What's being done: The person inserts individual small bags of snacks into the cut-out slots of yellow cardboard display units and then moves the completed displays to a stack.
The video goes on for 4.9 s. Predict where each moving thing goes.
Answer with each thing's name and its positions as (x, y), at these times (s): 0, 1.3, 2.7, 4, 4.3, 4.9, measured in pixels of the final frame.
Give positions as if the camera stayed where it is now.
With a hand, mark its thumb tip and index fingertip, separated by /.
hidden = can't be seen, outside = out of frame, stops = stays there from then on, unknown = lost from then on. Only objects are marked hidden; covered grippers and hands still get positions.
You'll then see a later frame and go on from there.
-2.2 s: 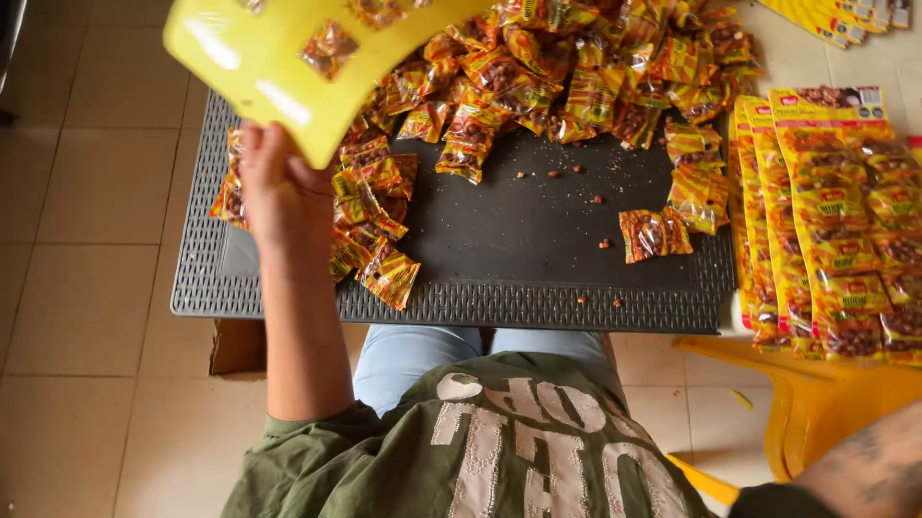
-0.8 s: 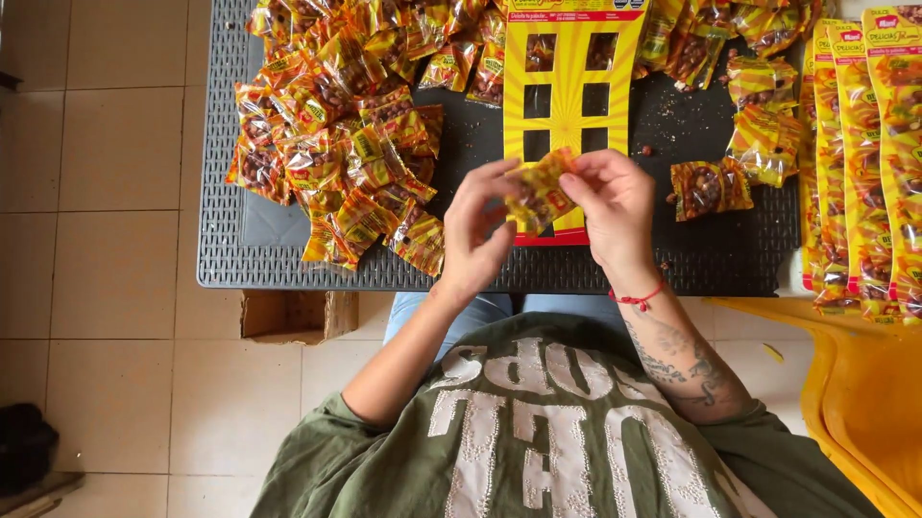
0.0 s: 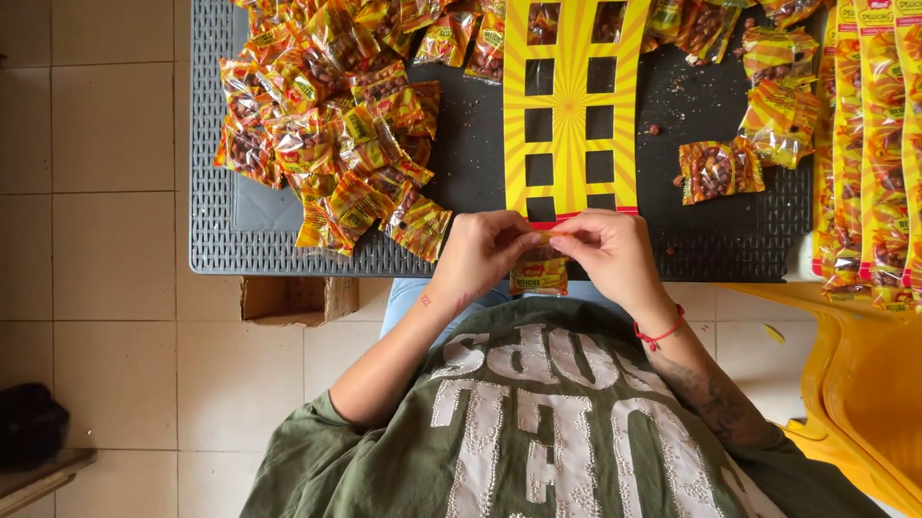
small peanut snack bag: (539, 265) (528, 206) (536, 247) stops
small peanut snack bag: (416, 105) (414, 104) (536, 215) (529, 201) (536, 218) (536, 218)
small peanut snack bag: (447, 40) (447, 40) (447, 40) (452, 22) (544, 158) (564, 169)
left hand: (536, 238)/(536, 234) (431, 133)/(424, 99) (529, 207)/(525, 173) (428, 46)/(440, 17) (505, 125)/(522, 147) (561, 167)/(551, 157)
right hand: (555, 238)/(553, 234) (506, 227)/(505, 199) (556, 197)/(561, 193) (515, 218)/(523, 190) (572, 126)/(543, 136) (552, 177)/(581, 153)

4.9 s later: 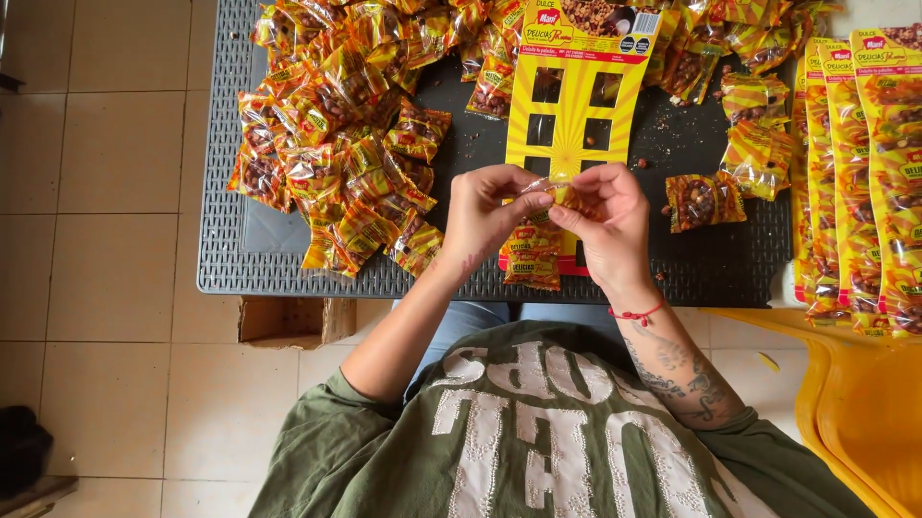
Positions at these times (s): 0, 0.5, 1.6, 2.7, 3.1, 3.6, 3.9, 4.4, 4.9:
small peanut snack bag: (559, 197) (547, 223) (531, 199) (537, 186) (541, 178) stops
small peanut snack bag: (493, 86) (493, 86) (492, 76) (544, 198) (542, 137) (545, 145) (537, 130) stops
small peanut snack bag: hidden hidden hidden hidden hidden (487, 60) (492, 61) (484, 68) (562, 160)
left hand: (556, 195)/(547, 186) (556, 193)/(554, 192) (495, 113)/(478, 74) (538, 165)/(537, 162) (538, 112)/(510, 99) (545, 122)/(521, 91) (507, 97)/(491, 68) (472, 85)/(467, 62) (573, 198)/(546, 145)
right hand: (548, 204)/(574, 182) (557, 198)/(563, 196) (514, 197)/(521, 173) (559, 168)/(562, 165) (559, 124)/(563, 126) (569, 131)/(584, 121) (599, 138)/(618, 128) (605, 149)/(604, 146) (598, 152)/(604, 142)

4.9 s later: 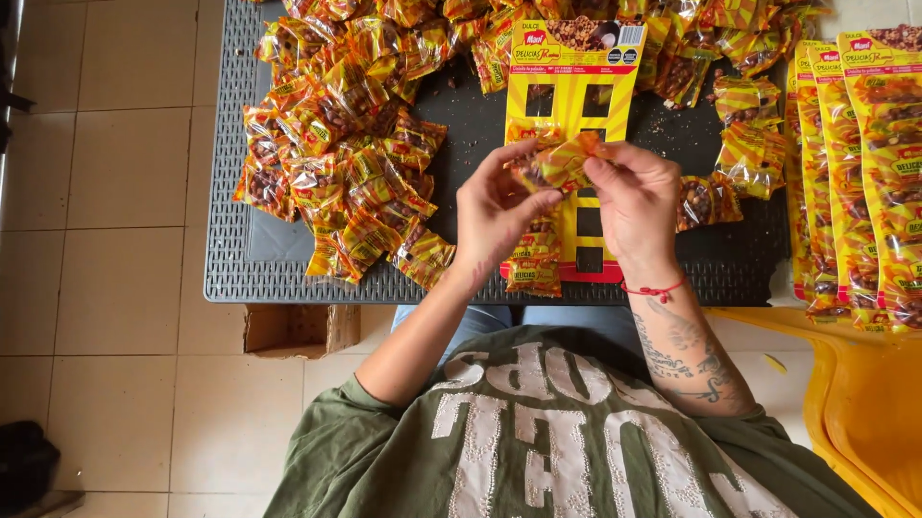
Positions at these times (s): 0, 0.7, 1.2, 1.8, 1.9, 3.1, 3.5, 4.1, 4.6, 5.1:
yellow slotted display card: (568, 144) (568, 144) (568, 144) (540, 133) (541, 130) stops
small peanut snack bag: (555, 164) (538, 153) (537, 112) (511, 97) stops
small peanut snack bag: hidden hidden hidden (644, 51) (647, 46) (573, 275) (558, 285) (567, 262) (563, 262) (557, 262)
left hand: (567, 201)/(539, 151) (532, 137)/(513, 113) (538, 88)/(503, 63) (522, 75)/(481, 35) (511, 74)/(467, 27) (563, 253)/(576, 247) (561, 276)/(565, 238) (561, 242)/(563, 235) (600, 328)/(590, 235) (594, 236)/(590, 203)
right hand: (590, 157)/(595, 146) (553, 131)/(556, 134) (550, 87)/(562, 92) (626, 65)/(655, 72) (640, 62)/(663, 69) (575, 297)/(590, 239) (575, 264)/(573, 263) (616, 206)/(633, 205) (717, 148)/(726, 142) (703, 73)/(710, 57)

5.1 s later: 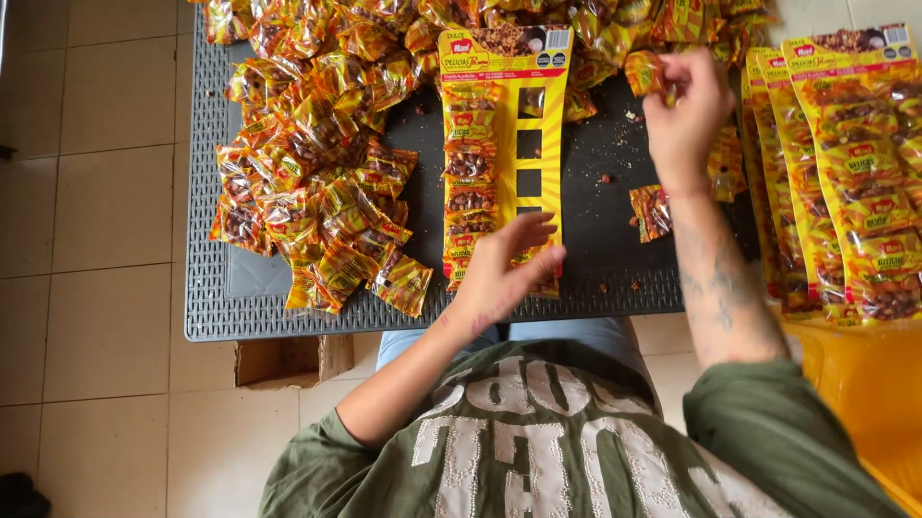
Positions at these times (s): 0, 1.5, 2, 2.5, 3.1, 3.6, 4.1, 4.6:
small peanut snack bag: (648, 75) (532, 230) (531, 220) hidden hidden (530, 238) stops
small peanut snack bag: (389, 167) (389, 167) (393, 165) (510, 202) (546, 205) (533, 195) (522, 181) (519, 182)
left hand: (561, 249)/(556, 216) (509, 200)/(504, 195) (408, 155)/(389, 132) (517, 241)/(512, 163) (551, 239)/(531, 187) (523, 170)/(514, 176) (432, 115)/(427, 72) (339, 104)/(330, 78)
right hand: (656, 82)/(660, 67) (545, 203)/(550, 207) (511, 232)/(506, 208) (504, 203)/(504, 175) (544, 211)/(556, 195) (547, 174)/(557, 170) (521, 179)/(511, 177) (544, 182)/(546, 164)

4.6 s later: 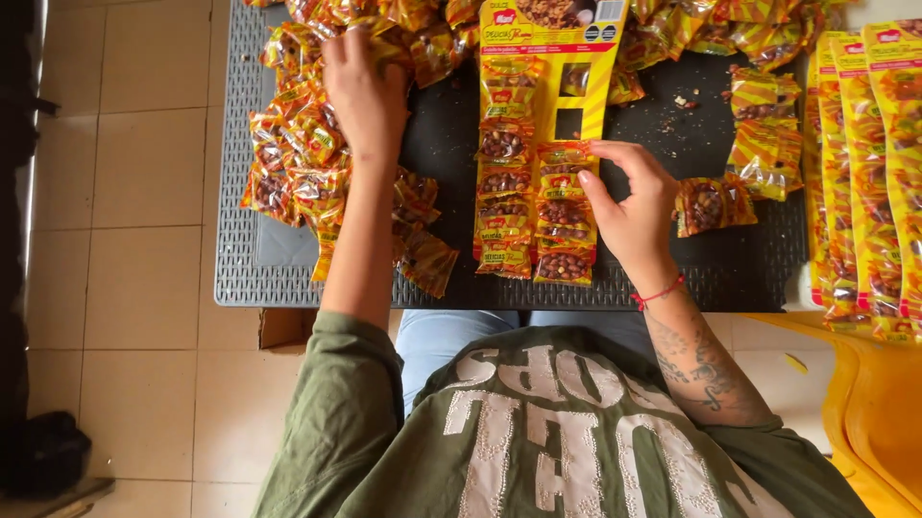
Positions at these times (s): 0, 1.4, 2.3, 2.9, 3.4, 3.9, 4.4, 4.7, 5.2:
small peanut snack bag: (386, 50) (556, 236) (573, 197) (571, 131) (566, 138) (564, 147) stops
small peanut snack bag: hidden hidden hidden hidden (342, 8) (480, 79) (555, 139) (570, 167) (579, 89)
left hand: (375, 75)/(367, 48) (563, 232)/(535, 218) (561, 180)/(563, 177) (534, 98)/(542, 93) (370, 67)/(361, 13) (458, 76)/(460, 71) (543, 130)/(522, 79) (571, 140)/(570, 139) (563, 55)/(553, 63)
right hand: (584, 168)/(588, 148) (573, 206)/(563, 209) (592, 183)/(598, 172) (580, 105)/(607, 102) (563, 110)/(576, 90) (550, 98)/(561, 76) (568, 139)/(582, 145) (587, 145)/(595, 127) (593, 53)/(616, 56)

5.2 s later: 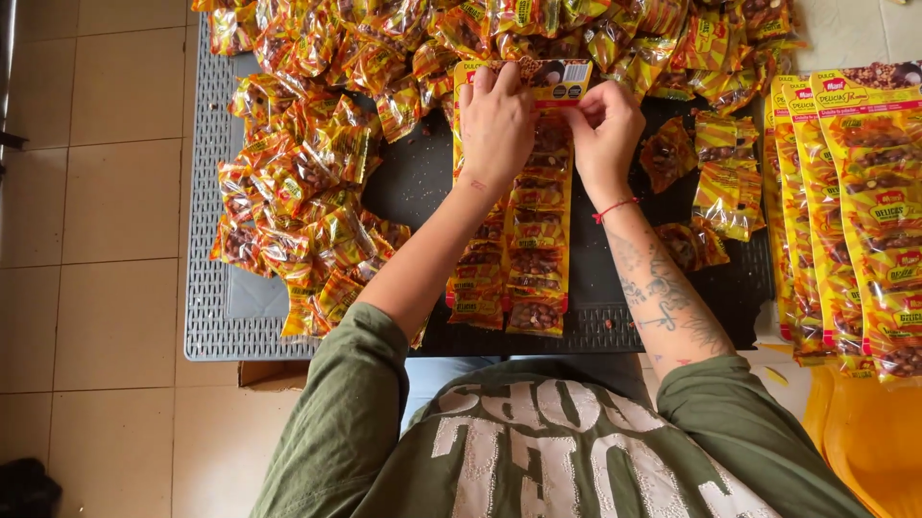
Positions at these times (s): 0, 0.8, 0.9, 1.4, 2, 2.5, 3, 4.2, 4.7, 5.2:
yellow slotted display card: (514, 190) (526, 197) (547, 165) outside outside stops
small peanut snack bag: (475, 309) (474, 316) (507, 301) outside outside outside outside outside outside hidden
small peanut snack bag: (480, 276) (478, 281) (511, 271) outside outside outside outside outside outside hidden
small peanut snack bag: hidden (483, 250) (511, 248) outside outside outside outside outside outside hidden
small peanut snack bag: hidden (487, 220) (504, 215) outside outside outside outside outside outside hidden
small peanut snack bag: (482, 153) (492, 166) (502, 148) outside (921, 143) (921, 143) (921, 143) (921, 143) (921, 143) hidden
small peanut snack bag: (534, 315) (533, 332) (564, 328) outside outside outside outside outside outside hidden
small peanut snack bag: (537, 269) (540, 287) (564, 291) outside outside outside outside outside outside hidden
small peanut snack bag: (539, 227) (555, 260) (579, 273) outside outside outside outside outside outside hidden
small peanut snack bag: (542, 190) (556, 228) (575, 236) outside outside outside outside outside outside hidden
small peanut snack bag: (549, 138) (567, 177) (586, 158) outside outside outside outside outside outside hidden
bunch of empty yellow display cards: hidden outside outside outside outside hidden (798, 183) (787, 182) hidden hidden
yellow slotted display card: hidden hidden hidden hidden hidden hidden (640, 55) (619, 86) outside (383, 121)
left hand: (532, 105)/(522, 112) (485, 94)/(494, 125) (493, 75)/(512, 86) outside (718, 93)/(716, 89) (895, 278)/outside (584, 228)/(611, 138) (524, 176)/(551, 167) (156, 118)/(139, 86) (251, 218)/(240, 181)
right hand: (560, 104)/(582, 108) (562, 189)/(602, 122) (575, 288)/(585, 209) outside outside outside (806, 184)/(830, 173) (711, 196)/(762, 175) unknown

